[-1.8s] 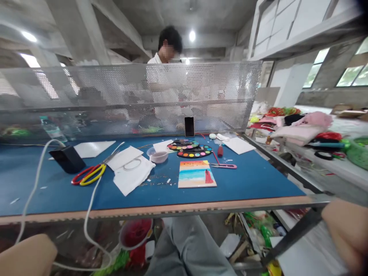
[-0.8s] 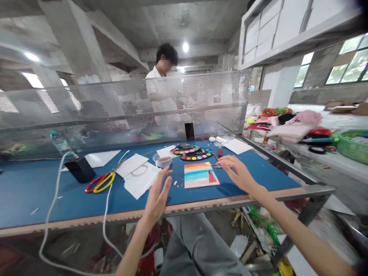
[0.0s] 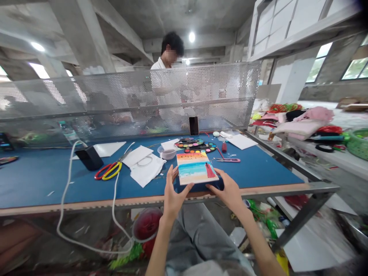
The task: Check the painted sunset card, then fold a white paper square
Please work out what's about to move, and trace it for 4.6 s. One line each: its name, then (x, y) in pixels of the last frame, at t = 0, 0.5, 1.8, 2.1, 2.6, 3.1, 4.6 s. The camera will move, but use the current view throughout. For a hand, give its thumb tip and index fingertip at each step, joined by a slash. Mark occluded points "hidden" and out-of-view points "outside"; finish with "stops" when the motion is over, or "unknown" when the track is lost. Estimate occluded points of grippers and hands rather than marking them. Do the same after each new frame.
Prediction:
painted sunset card: (195, 167) (196, 162) (198, 159) (198, 158) (199, 160) (198, 139) (198, 147)
left hand: (192, 183)/(173, 165) (189, 178)/(176, 160) (192, 179)/(182, 163) (190, 175)/(185, 165) (185, 165)/(184, 168) (188, 147)/(190, 143) (186, 153)/(188, 149)
right hand: (210, 182)/(213, 169) (209, 175)/(209, 163) (212, 172)/(214, 159) (209, 174)/(212, 160) (210, 176)/(211, 164) (211, 150)/(212, 142) (212, 148)/(212, 152)

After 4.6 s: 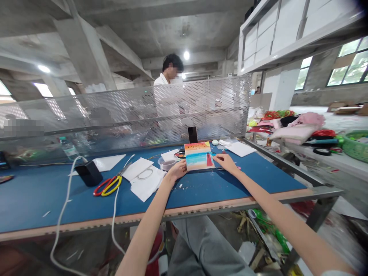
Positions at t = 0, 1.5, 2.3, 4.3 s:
painted sunset card: (199, 156) (200, 155) (198, 153) (226, 146)
white paper square: (240, 149) (240, 149) (240, 149) (259, 138)
right hand: (213, 156)/(214, 161) (214, 155)/(216, 160) (213, 155)/(214, 159) (266, 138)/(268, 139)

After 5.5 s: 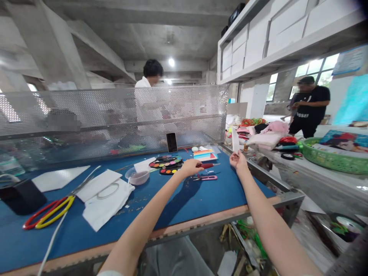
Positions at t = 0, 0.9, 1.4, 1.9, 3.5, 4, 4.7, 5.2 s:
painted sunset card: (205, 155) (205, 154) (205, 150) hidden (212, 161) stops
white paper square: (235, 142) (229, 144) (227, 144) (228, 144) (228, 145) (221, 142) (171, 163) (167, 182)
left hand: (204, 168)/(202, 167) (201, 162)/(196, 148) (200, 155)/(194, 147) unknown
right hand: (238, 150)/(238, 151) (231, 153)/(230, 152) (230, 153)/(228, 152) (231, 153)/(229, 152) (233, 151)/(232, 150) (229, 144)/(230, 147) (184, 161)/(184, 162) (179, 166)/(179, 173)

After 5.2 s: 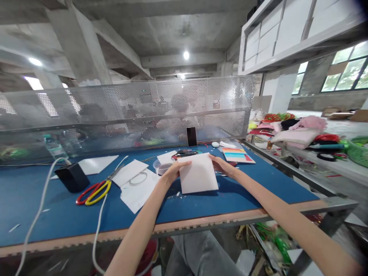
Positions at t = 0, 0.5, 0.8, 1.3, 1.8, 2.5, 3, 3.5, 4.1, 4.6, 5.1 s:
white paper square: (197, 172) (205, 173) (205, 171) (206, 166) (205, 164) (205, 165) (205, 166) (207, 170) (207, 170) (206, 166) (210, 162)
left hand: (193, 162)/(192, 161) (199, 161)/(200, 153) (200, 162)/(205, 156) (198, 163)/(203, 160) (197, 163)/(202, 160) (196, 162)/(202, 158) (198, 162)/(203, 157) (200, 161)/(203, 155) (199, 159)/(205, 155) (200, 162)/(207, 157) (207, 170)/(213, 168)
right hand: (206, 158)/(205, 165) (211, 152)/(218, 163) (211, 158)/(218, 168) (208, 159)/(213, 165) (208, 161)/(209, 164) (207, 163)/(210, 164) (210, 157)/(211, 162) (212, 151)/(222, 161) (212, 150)/(221, 160) (216, 145)/(224, 157) (221, 142)/(228, 154)

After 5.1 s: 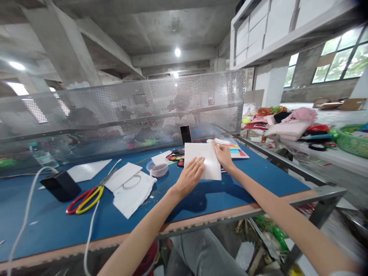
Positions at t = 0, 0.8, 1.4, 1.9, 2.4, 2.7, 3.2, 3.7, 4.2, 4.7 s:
white paper square: (202, 161) (209, 150) (206, 150) (205, 167) (201, 170) (202, 170) (197, 168) (194, 165) (173, 148) (176, 148)
left hand: (200, 170)/(206, 167) (205, 175)/(210, 174) (198, 166)/(194, 173) (191, 157)/(191, 157) (198, 162)/(197, 161) (199, 163)/(198, 158) (194, 159)/(194, 159) (187, 155)/(188, 156) (160, 147)/(161, 147) (162, 146)/(165, 146)
right hand: (213, 140)/(220, 152) (225, 135)/(228, 147) (224, 135)/(228, 148) (208, 144)/(220, 153) (199, 156)/(199, 154) (201, 155)/(200, 155) (199, 157)/(198, 160) (200, 155)/(200, 157) (195, 164)/(197, 167) (194, 176)/(190, 175)

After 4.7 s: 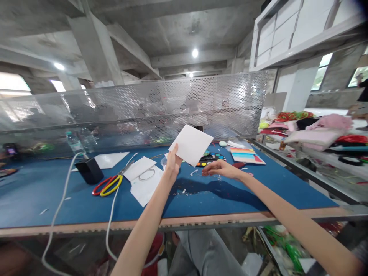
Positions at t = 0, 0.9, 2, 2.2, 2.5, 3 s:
white paper square: (191, 145) (204, 151) (203, 163) stops
left hand: (178, 143)/(180, 142) (193, 153)/(194, 152) (196, 153)/(197, 154) (197, 154)/(197, 153) (199, 154)/(198, 153) (200, 156)/(200, 154)
right hand: (207, 174)/(202, 173) (215, 152)/(213, 153) (217, 153)/(215, 152) (216, 155)/(216, 154) (215, 156)/(216, 158) (214, 158)/(216, 160)

